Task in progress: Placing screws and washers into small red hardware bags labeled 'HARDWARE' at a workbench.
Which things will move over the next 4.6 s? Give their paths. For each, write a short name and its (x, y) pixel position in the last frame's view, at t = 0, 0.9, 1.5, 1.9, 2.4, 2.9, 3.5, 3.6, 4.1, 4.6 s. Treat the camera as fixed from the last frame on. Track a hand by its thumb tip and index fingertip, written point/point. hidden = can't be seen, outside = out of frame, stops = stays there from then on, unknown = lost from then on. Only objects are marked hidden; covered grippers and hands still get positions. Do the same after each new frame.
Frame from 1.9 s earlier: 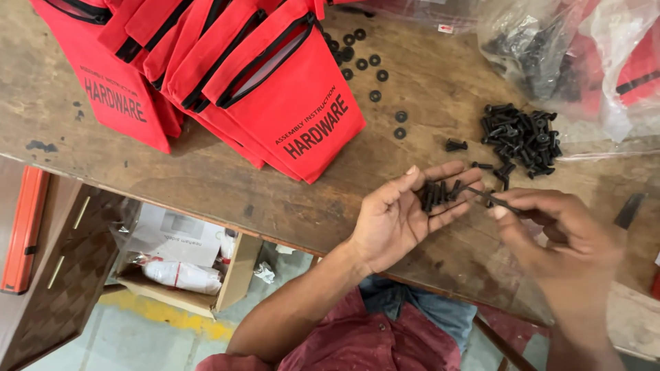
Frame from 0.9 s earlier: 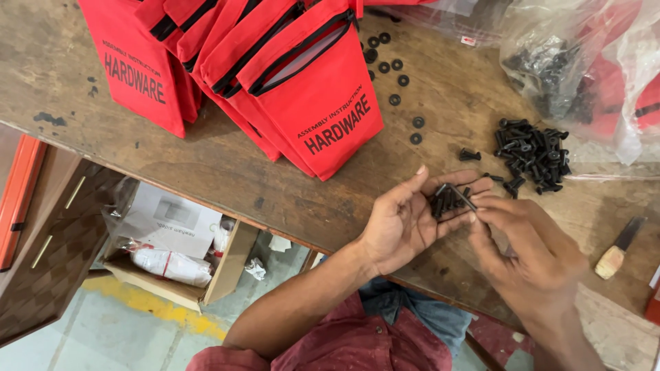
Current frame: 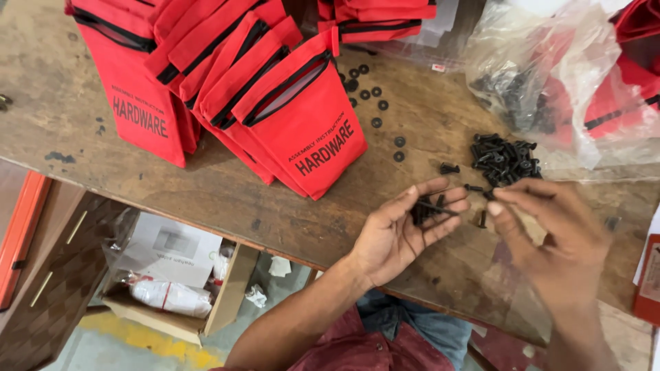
handful of black screws: (426, 209) (424, 212) (353, 317) (365, 294) (366, 279) (366, 282) (373, 284) (376, 286) (380, 288) (383, 293)
black hex key: (436, 208) (435, 212) (359, 316) (371, 293) (373, 274) (374, 280) (381, 278) (382, 279) (385, 283) hidden
red zippered hardware bag: hidden outside (394, 220) (407, 197) (417, 209) (417, 216) (413, 225) (409, 227) (414, 229) (411, 236)
left hand: (412, 186)/(447, 181) (415, 194)/(438, 182) (331, 288)/(364, 293) (341, 275)/(380, 261) (343, 260)/(379, 241) (350, 271)/(381, 248) (342, 254)/(386, 259) (341, 252)/(387, 264) (354, 260)/(392, 269) (346, 256)/(396, 258)
right hand: (491, 208)/(500, 190) outside (402, 303)/(399, 283) (408, 257)/(404, 240) (419, 245)/(417, 242) (418, 254)/(416, 248) (417, 264)/(413, 262) (416, 265)/(412, 263) (423, 263)/(419, 263) (416, 271)/(413, 271)

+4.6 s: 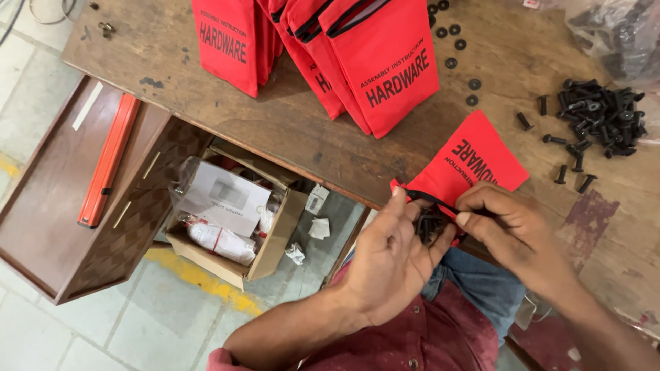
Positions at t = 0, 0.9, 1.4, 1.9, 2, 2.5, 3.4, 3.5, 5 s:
red zippered hardware bag: (464, 170) (423, 183) (410, 64) (379, 69) (378, 71) (374, 66) stops
handful of black screws: hidden hidden hidden hidden hidden hidden (536, 117) (522, 114) (542, 128)
left hand: (393, 185)/(445, 193) (379, 211)/(441, 188) (372, 263)/(401, 247) (386, 202)/(384, 168) (386, 182)/(380, 146) (391, 177)/(381, 146) (515, 140)/(566, 114) (518, 133)/(538, 123) (545, 107)/(562, 113)
right hand: (464, 217)/(462, 219) (470, 210)/(462, 210) (435, 80)/(420, 86) (404, 103)/(431, 61) (402, 111)/(430, 63) (427, 89)/(442, 54) (575, 187)/(613, 170) (590, 184)/(611, 172) (597, 207)/(608, 184)

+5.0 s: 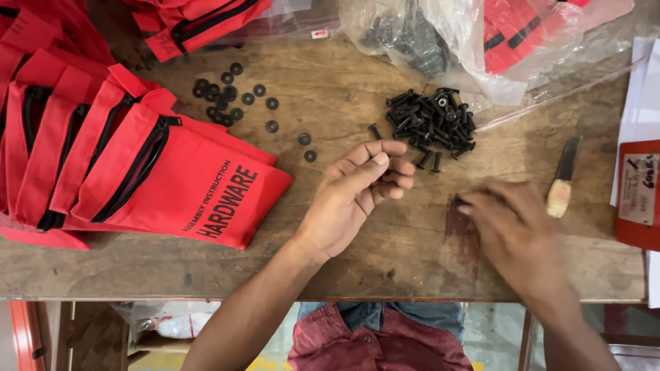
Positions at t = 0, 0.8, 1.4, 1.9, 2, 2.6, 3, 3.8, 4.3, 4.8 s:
handful of black screws: (388, 175) (375, 174) (379, 183) (382, 181) (383, 181) (386, 176) (383, 176) (393, 165) (405, 164) (393, 165)
left hand: (379, 157)/(402, 148) (351, 138)/(407, 143) (345, 140)/(408, 147) (347, 142)/(409, 152) (348, 143)/(410, 151) (346, 140)/(412, 147) (338, 141)/(405, 146) (354, 138)/(407, 138) (364, 134)/(418, 135) (353, 132)/(410, 135)
right hand: (477, 211)/(476, 190) (476, 208)/(479, 178) (481, 207)/(479, 177) (422, 181)/(417, 152) (416, 184)/(412, 155) (405, 169)/(402, 142) (462, 159)/(461, 141) outside outside (625, 200)/(627, 173)

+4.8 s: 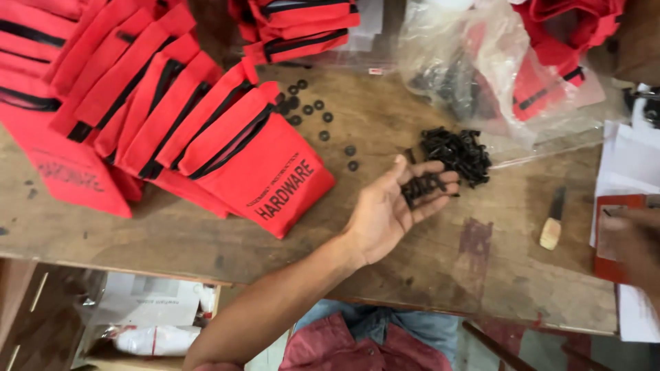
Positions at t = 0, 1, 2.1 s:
handful of black screws: (423, 187) (396, 182) (348, 212)
left hand: (395, 154)/(439, 164) (393, 158)/(414, 159) (347, 192)/(359, 180)
right hand: (599, 236)/(599, 216) (359, 30)/(348, 12) unknown

